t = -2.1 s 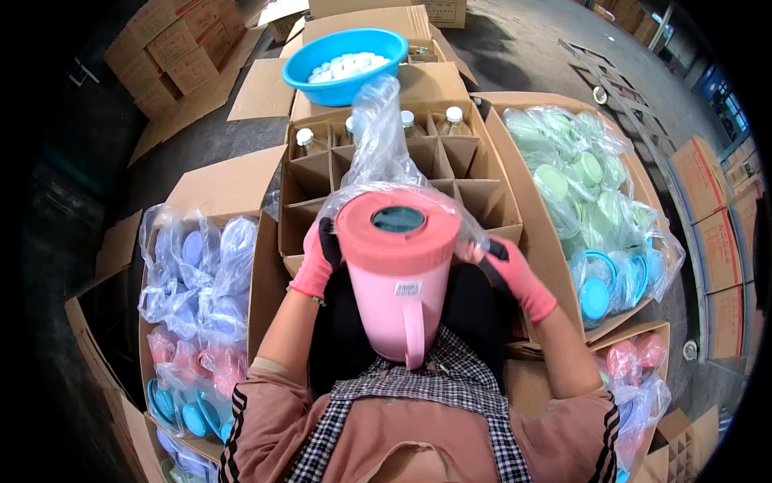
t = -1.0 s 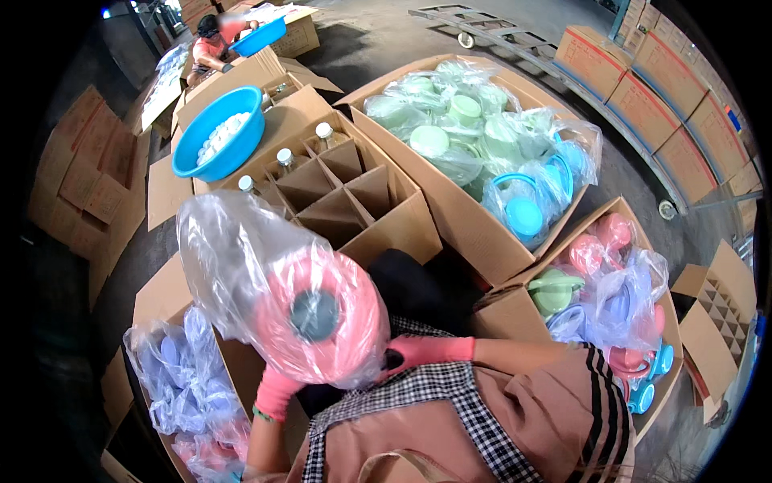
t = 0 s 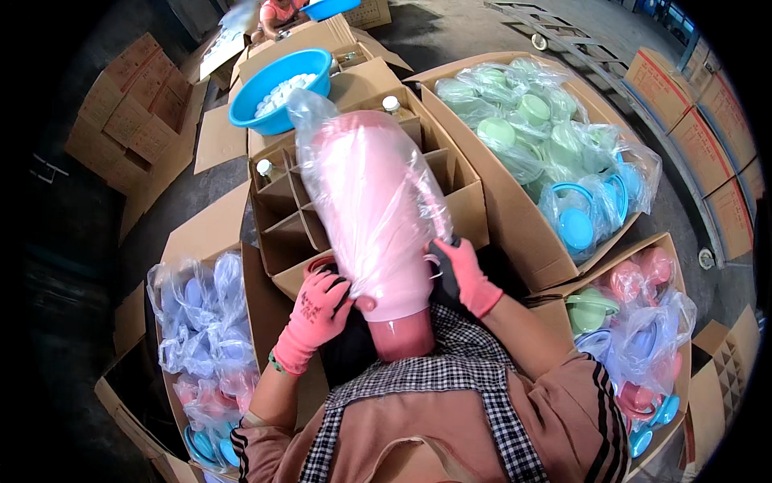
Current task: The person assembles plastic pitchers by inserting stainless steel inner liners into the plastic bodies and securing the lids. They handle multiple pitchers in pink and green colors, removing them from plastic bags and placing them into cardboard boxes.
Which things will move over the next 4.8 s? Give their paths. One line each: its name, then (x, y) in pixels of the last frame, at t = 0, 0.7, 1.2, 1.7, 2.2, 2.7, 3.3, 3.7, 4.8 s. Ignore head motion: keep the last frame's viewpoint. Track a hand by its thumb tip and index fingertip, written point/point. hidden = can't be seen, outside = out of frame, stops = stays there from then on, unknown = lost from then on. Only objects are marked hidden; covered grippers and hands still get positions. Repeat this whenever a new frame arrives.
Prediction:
pink plastic pitcher: (376, 229) (395, 232) (362, 247) (358, 233) (352, 245) (344, 237) (365, 118) (493, 134) (522, 109)
clear plastic bag: (367, 199) (402, 202) (366, 256) (358, 252) (349, 253) (349, 234) (362, 114) (484, 126) (505, 91)
left hand: (349, 302)/(349, 284) (334, 284)/(325, 264) (320, 369)/(298, 337) (292, 345)/(285, 327) (264, 350)/(263, 334) (217, 290)/(215, 277) (224, 98)/(229, 90) (398, 37)/(407, 33) (522, 45)/(511, 49)
right hand: (432, 240)/(426, 243) (428, 274)/(427, 271) (346, 389)/(339, 372) (386, 387)/(374, 375) (540, 218)/(553, 218) (522, 158)/(511, 171) (473, 134)/(466, 125) (475, 179)/(478, 163) (594, 246)/(599, 232)

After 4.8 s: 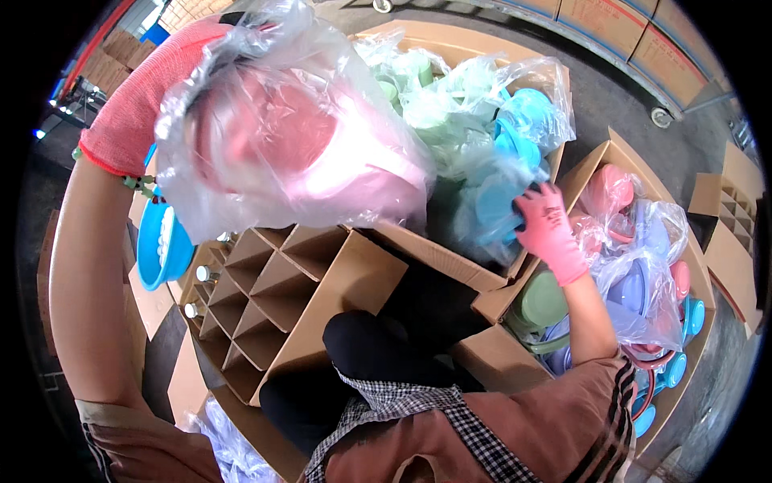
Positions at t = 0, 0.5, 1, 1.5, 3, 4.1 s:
pink plastic pitcher: (320, 151) (402, 179) (407, 188) (397, 187) hidden hidden
clear plastic bag: (296, 139) (390, 183) (397, 184) (395, 189) (285, 304) (285, 304)
bagged blue pitcher: (495, 208) (495, 208) (505, 215) (486, 223) (338, 384) (338, 384)
green plastic pitcher body: hidden hidden hidden hidden (152, 373) (259, 395)
clear plastic bag: hidden hidden hidden hidden (85, 333) (281, 409)
left hand: (258, 85)/(267, 87) (421, 120)/(403, 115) (376, 177)/(374, 164) (362, 176)/(355, 165) (286, 378)/(234, 350) (260, 412)/(263, 382)
right hand: (518, 226)/(517, 207) (518, 216)/(521, 201) (564, 203)/(558, 206) (516, 223)/(516, 204) unknown

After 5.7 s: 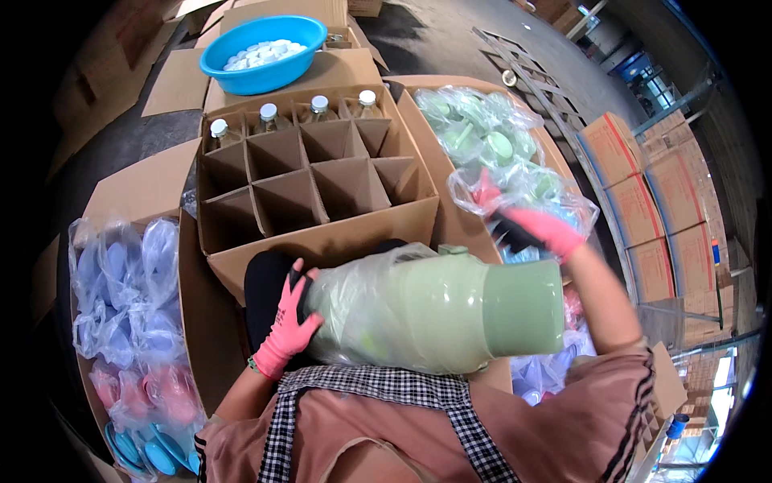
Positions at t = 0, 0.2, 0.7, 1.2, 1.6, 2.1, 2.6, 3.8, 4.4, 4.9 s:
green plastic pitcher body: (434, 312) (412, 310) (421, 320) (420, 338) (412, 307) (277, 231) (343, 201) (334, 259) hidden hidden
clear plastic bag: (374, 308) (350, 312) (358, 315) (366, 322) (352, 259) (240, 186) (177, 144) (142, 259) (313, 304) (388, 315)
round green lid with black center: hidden hidden hidden hidden hidden (220, 144) (180, 237) (207, 327) hidden hidden
left hand: (330, 322)/(312, 275) (304, 282)/(282, 264) (311, 272)/(305, 276) (320, 258)/(324, 261) (283, 172)/(285, 177) (158, 146)/(163, 139) (69, 235)/(82, 213) (108, 363)/(111, 320) (294, 415)/(262, 333) (328, 372)/(296, 338)
right hand: (504, 205)/(491, 224) (447, 249)/(425, 248) (462, 257)/(443, 256) (485, 263)/(467, 275) (461, 232)/(430, 243) (346, 272)/(345, 254) (389, 271)/(391, 259) (356, 325)/(353, 310) unknown

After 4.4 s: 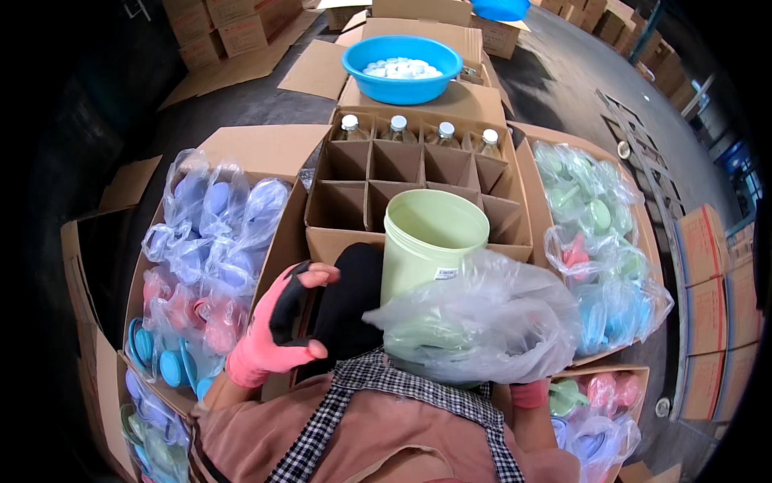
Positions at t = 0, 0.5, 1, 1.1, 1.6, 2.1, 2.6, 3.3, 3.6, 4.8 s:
green plastic pitcher body: hidden hidden (432, 247) (429, 246) (423, 255) (421, 261) (434, 265) (394, 263) (406, 254) (425, 254)
clear plastic bag: (395, 275) (455, 321) (383, 300) (352, 302) (244, 166) (304, 127) (313, 257) stops
round green lid with black center: hidden hidden hidden hidden (349, 381) (333, 348) (330, 342) (330, 342) hidden hidden
left hand: (337, 367)/(345, 290) (379, 359)/(368, 314) (226, 281)/(221, 225) (139, 268)/(166, 179) unknown

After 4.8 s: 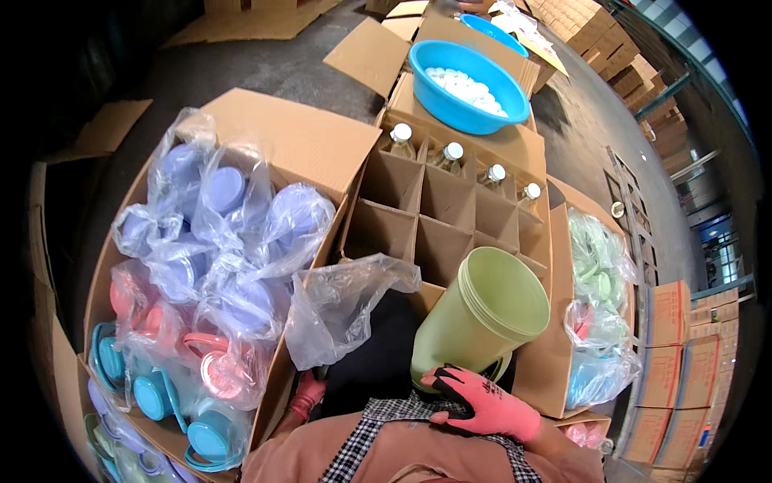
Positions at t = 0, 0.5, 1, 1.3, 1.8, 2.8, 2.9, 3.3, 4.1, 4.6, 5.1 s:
green plastic pitcher body: (476, 320) (492, 333) (513, 391) (527, 396) (519, 380) (476, 327) stops
round green lid with black center: hidden (328, 384) (521, 326) (520, 314) (520, 313) (436, 198) (449, 202) (437, 203) (451, 202) (388, 195) (397, 179)
shiny silver inner liner: (528, 198) (528, 198) (528, 198) (528, 198) (528, 198) (528, 198) (528, 198) (521, 200) (544, 211) (603, 193) (547, 198)
left hand: (326, 376)/(311, 360) (314, 418)/(315, 385) (509, 405)/(532, 354) (493, 383)/(530, 349) (507, 393)/(525, 357) (429, 219)/(434, 206) (438, 223)/(444, 209) (435, 223)/(443, 214) (442, 221)/(449, 211) (460, 192)/(486, 194) (461, 183)/(475, 183)
right hand: (435, 420)/(428, 383) (474, 427)/(476, 380) (577, 362)/(553, 336) (595, 368)/(566, 328) (545, 362)/(556, 301) (548, 262)/(536, 270) (548, 234)/(547, 247) (525, 188)/(536, 186) (551, 208)/(565, 202) (654, 269)/(638, 266) (553, 257)/(549, 232)

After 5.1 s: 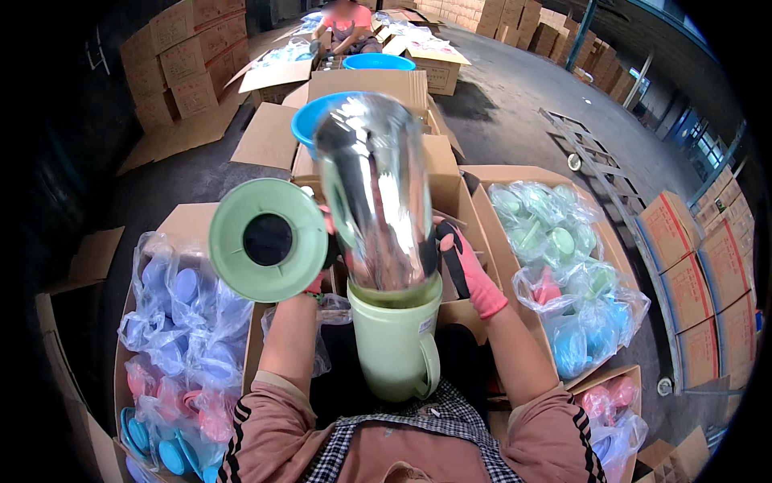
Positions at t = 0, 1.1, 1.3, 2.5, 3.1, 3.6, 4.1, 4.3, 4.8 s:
round green lid with black center: (268, 239) (383, 241) (407, 238) (410, 285) (407, 281) (410, 287) (413, 293) (408, 292) (405, 287)
shiny silver inner liner: (378, 196) (406, 293) (406, 293) hidden hidden hidden hidden hidden hidden
left hand: (298, 223)/(316, 216) (333, 224)/(327, 190) (372, 262)/(365, 207) (385, 340)/(384, 292) (355, 264)/(363, 249) (368, 285)/(369, 272) (393, 350)/(381, 291) (381, 349)/(377, 296) (342, 265)/(355, 252)
right hand: (433, 241)/(434, 220) (467, 184)/(420, 196) (470, 191)/(429, 206) (444, 336)/(447, 279) (448, 262)/(443, 248) (453, 271)/(435, 250) (450, 316)/(445, 269) (441, 339)/(443, 290) (465, 251)/(449, 238)

